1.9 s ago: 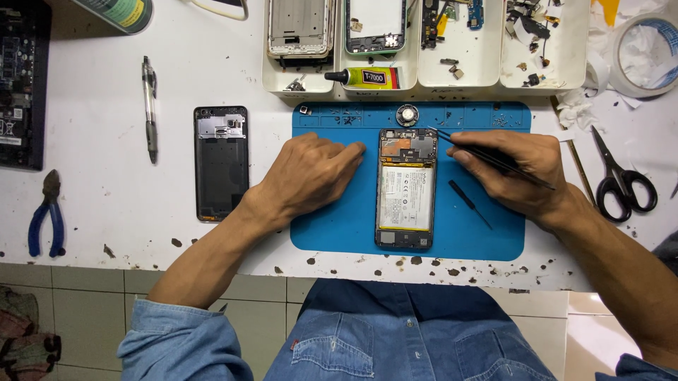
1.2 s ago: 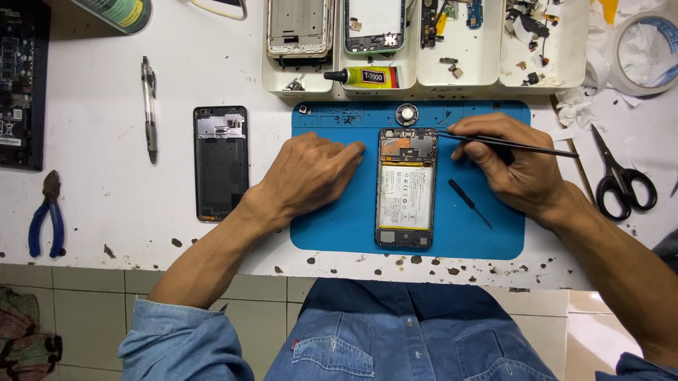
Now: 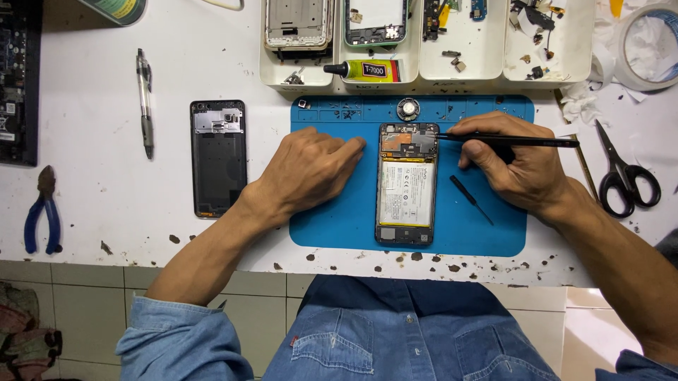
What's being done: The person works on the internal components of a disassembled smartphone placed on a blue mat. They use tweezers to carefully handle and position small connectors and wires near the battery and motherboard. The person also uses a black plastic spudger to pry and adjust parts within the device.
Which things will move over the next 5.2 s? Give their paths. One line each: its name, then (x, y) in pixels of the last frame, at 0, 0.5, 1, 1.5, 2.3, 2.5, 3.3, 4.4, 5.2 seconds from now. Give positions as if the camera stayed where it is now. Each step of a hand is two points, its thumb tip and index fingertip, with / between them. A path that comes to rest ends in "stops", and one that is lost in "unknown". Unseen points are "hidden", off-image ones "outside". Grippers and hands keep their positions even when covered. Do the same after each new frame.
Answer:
black tweezers: (509, 140) (510, 138) (514, 134) (514, 134) (515, 125) (515, 122) (513, 127) (514, 103) (507, 111)
left hand: (358, 153)/(354, 152) (358, 154)/(354, 150) (358, 153)/(354, 151) (358, 154)/(355, 149) (355, 150)/(362, 146) (356, 148)/(358, 148) (358, 146)/(355, 153) (368, 148)/(367, 146) (366, 151)/(370, 148)
right hand: (466, 143)/(455, 131) (468, 139)/(460, 125) (476, 136)/(470, 126) (474, 138)/(471, 124) (477, 126)/(470, 118) (478, 124)/(470, 118) (476, 128)/(469, 124) (473, 104)/(466, 110) (471, 113)/(466, 117)

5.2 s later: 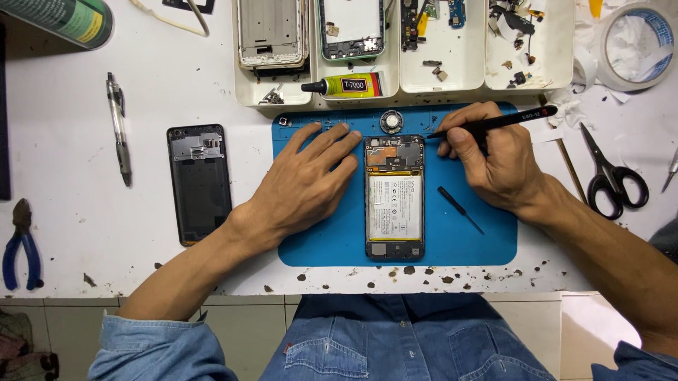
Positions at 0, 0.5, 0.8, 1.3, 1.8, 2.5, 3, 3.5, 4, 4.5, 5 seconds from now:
black tweezers: (492, 123) (493, 108) (494, 109) (488, 127) (478, 143) (479, 146) (494, 130) (489, 134) (485, 130) (498, 113) (493, 121)
left hand: (350, 169)/(355, 165) (350, 169)/(355, 165) (351, 169)/(354, 165) (351, 169)/(354, 165) (351, 168)/(354, 164) (348, 169)/(350, 161) (351, 171)/(352, 161) (351, 171)/(353, 159) (350, 169)/(353, 159) (376, 194)/(371, 153) (379, 202)/(383, 151)
right hand: (455, 126)/(451, 129) (452, 115)/(443, 118) (452, 115)/(444, 118) (446, 134)/(441, 129) (437, 145)/(435, 140) (436, 152)/(434, 140) (455, 147)/(450, 141) (451, 150)/(446, 144) (449, 148)/(443, 143) (457, 128)/(456, 119) (451, 133)/(451, 121)

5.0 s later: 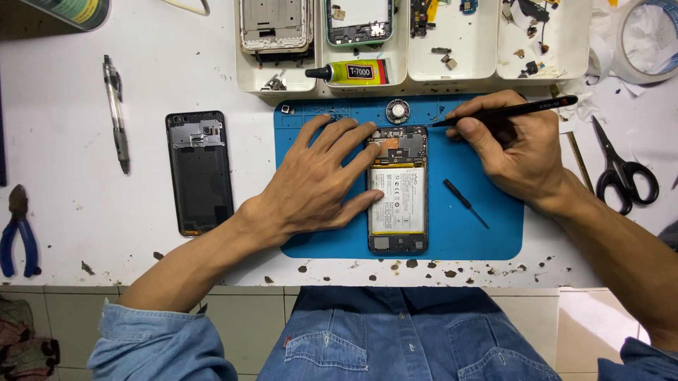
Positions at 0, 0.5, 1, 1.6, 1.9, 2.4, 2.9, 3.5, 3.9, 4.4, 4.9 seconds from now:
black tweezers: (504, 111) (503, 103) (502, 101) (494, 116) (485, 116) (476, 120) (478, 97) (484, 89) (483, 90) stops
right hand: (459, 124)/(460, 111) (460, 117)/(459, 107) (462, 113)/(459, 106) (454, 126)/(452, 109) (447, 124)/(446, 111) (440, 127)/(439, 114) (443, 108)/(439, 105) stops

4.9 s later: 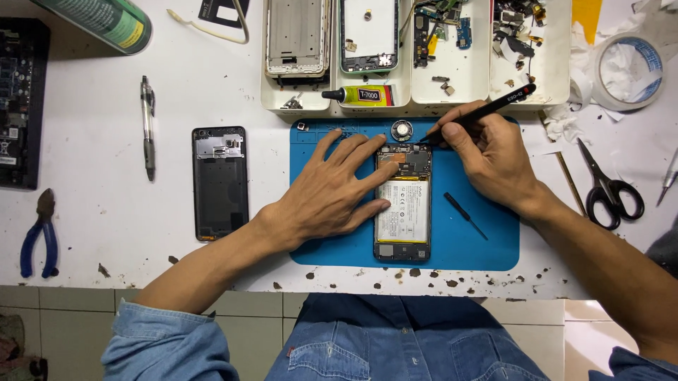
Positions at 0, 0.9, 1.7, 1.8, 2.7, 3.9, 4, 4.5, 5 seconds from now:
black tweezers: (476, 114) (484, 116) (476, 119) (478, 113) (489, 110) (496, 115) (493, 119) (469, 136) (455, 150)
right hand: (446, 126)/(441, 122) (449, 129)/(447, 122) (444, 129)/(441, 125) (446, 125)/(442, 120) (456, 122)/(450, 116) (469, 129)/(457, 133) (473, 124)/(462, 135) (443, 148)/(437, 127) (430, 160)/(429, 138)

